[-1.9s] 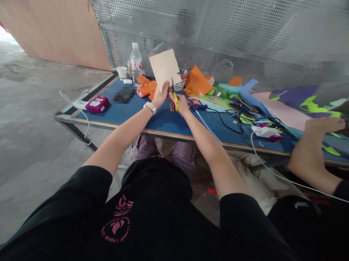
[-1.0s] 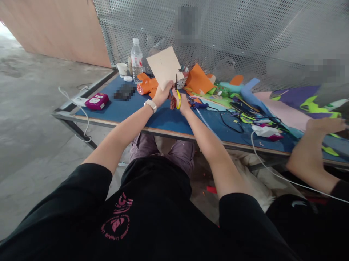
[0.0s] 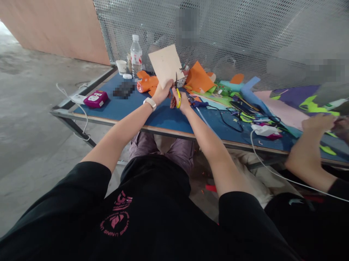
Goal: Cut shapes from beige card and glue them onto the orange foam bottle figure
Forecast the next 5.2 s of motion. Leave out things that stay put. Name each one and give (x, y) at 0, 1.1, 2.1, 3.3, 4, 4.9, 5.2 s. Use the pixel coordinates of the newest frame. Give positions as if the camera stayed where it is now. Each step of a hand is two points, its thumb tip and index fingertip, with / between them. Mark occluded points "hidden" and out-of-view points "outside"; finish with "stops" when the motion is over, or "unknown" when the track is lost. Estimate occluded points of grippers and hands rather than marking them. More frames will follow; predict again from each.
beige card sheet: (166, 65) (166, 65) (163, 66) (165, 62) (168, 65) (179, 63) (179, 63)
left hand: (178, 68)/(173, 84) (176, 72)/(173, 85) (180, 76)/(169, 87) (171, 79)/(169, 87) (170, 80)/(168, 86) (181, 73)/(171, 80) (180, 70)/(172, 79)

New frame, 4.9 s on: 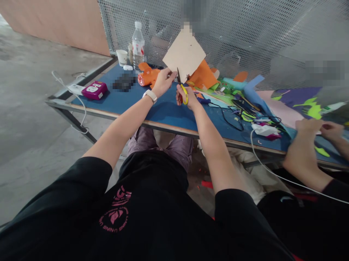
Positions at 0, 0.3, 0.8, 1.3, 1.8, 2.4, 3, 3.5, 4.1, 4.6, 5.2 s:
beige card sheet: (184, 55) (184, 55) (185, 56) (185, 56) (184, 57) (176, 66) (176, 59) (176, 55) (173, 63) stops
yellow-handled scissors: (182, 86) (181, 86) (181, 85) (181, 86) (181, 85) (179, 88) (181, 87) (184, 83) (188, 81) stops
left hand: (185, 67)/(174, 73) (185, 64)/(175, 73) (189, 59)/(175, 75) (182, 66)/(172, 75) (180, 67)/(171, 75) (168, 58)/(164, 69) (166, 63)/(163, 68) (171, 66)/(168, 70) (179, 71)/(171, 75) (179, 73)/(174, 77) (178, 76)/(174, 78)
right hand: (175, 79)/(177, 96) (175, 79)/(178, 96) (171, 80)/(178, 95) (171, 79)/(178, 94) (171, 80)/(178, 94) (167, 84)/(177, 97) (170, 81)/(177, 94) (173, 78)/(179, 92) (182, 71)/(183, 90) (184, 72)/(183, 90) (187, 75)/(182, 91)

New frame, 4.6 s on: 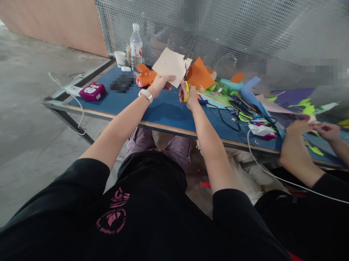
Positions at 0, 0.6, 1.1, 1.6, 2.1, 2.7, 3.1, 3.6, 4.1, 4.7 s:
beige card sheet: (171, 66) (171, 67) (171, 67) (164, 69) (178, 74) (173, 89) (174, 88) (169, 82) (167, 76) (169, 79)
yellow-handled scissors: (187, 83) (186, 83) (187, 83) (184, 82) (199, 78) (190, 82) (193, 80) (185, 84) (183, 85) (181, 86)
left hand: (177, 74)/(172, 78) (176, 77)/(172, 79) (175, 80)/(173, 81) (172, 70)/(169, 74) (183, 91)/(178, 87) (178, 83)/(172, 81) (179, 79)/(170, 79) (168, 72)/(166, 75) (163, 72)/(165, 68) (170, 66)/(167, 68)
right hand: (182, 73)/(181, 91) (184, 77)/(180, 92) (183, 76)/(180, 92) (178, 74)/(175, 88) (188, 67)/(187, 82) (175, 79)/(184, 86) (182, 75)/(184, 84) (175, 81)/(186, 89) unknown

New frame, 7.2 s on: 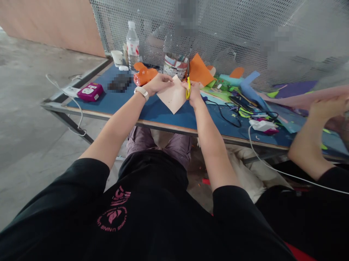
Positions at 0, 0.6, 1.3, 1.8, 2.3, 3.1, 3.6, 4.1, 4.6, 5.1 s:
beige card sheet: (173, 94) (173, 92) (168, 89) stops
yellow-handled scissors: (189, 79) (188, 80) (184, 81) (180, 88) stops
right hand: (177, 75)/(185, 86) (175, 78)/(185, 85) (171, 80)/(184, 87) (169, 90)/(184, 93) unknown

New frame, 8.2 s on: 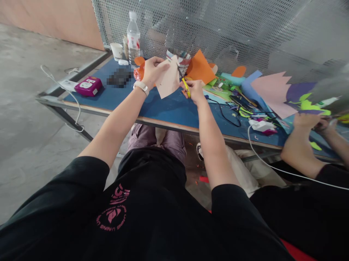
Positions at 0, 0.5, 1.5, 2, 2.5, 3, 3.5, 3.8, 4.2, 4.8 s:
beige card sheet: (167, 78) (173, 63) (169, 64) (169, 68) (169, 66) (168, 65) (167, 68) (163, 76) (166, 79) (170, 83)
yellow-handled scissors: (184, 80) (189, 74) (188, 80) (188, 80) (188, 80) (187, 80) (187, 81) (185, 85) (190, 78) (194, 73)
left hand: (169, 65)/(164, 65) (174, 59)/(167, 63) (168, 59)/(159, 64) (162, 66)/(161, 67) (162, 65)/(160, 66) (171, 55)/(159, 67) (167, 53)/(155, 66) (170, 61)/(161, 63) unknown
right hand: (171, 77)/(182, 86) (176, 70)/(180, 82) (181, 74)/(184, 87) (179, 78)/(185, 88) (179, 77)/(185, 88) (180, 76)/(185, 88) (180, 76)/(183, 86) (177, 80)/(185, 92) (181, 73)/(185, 85) (179, 71)/(188, 78)

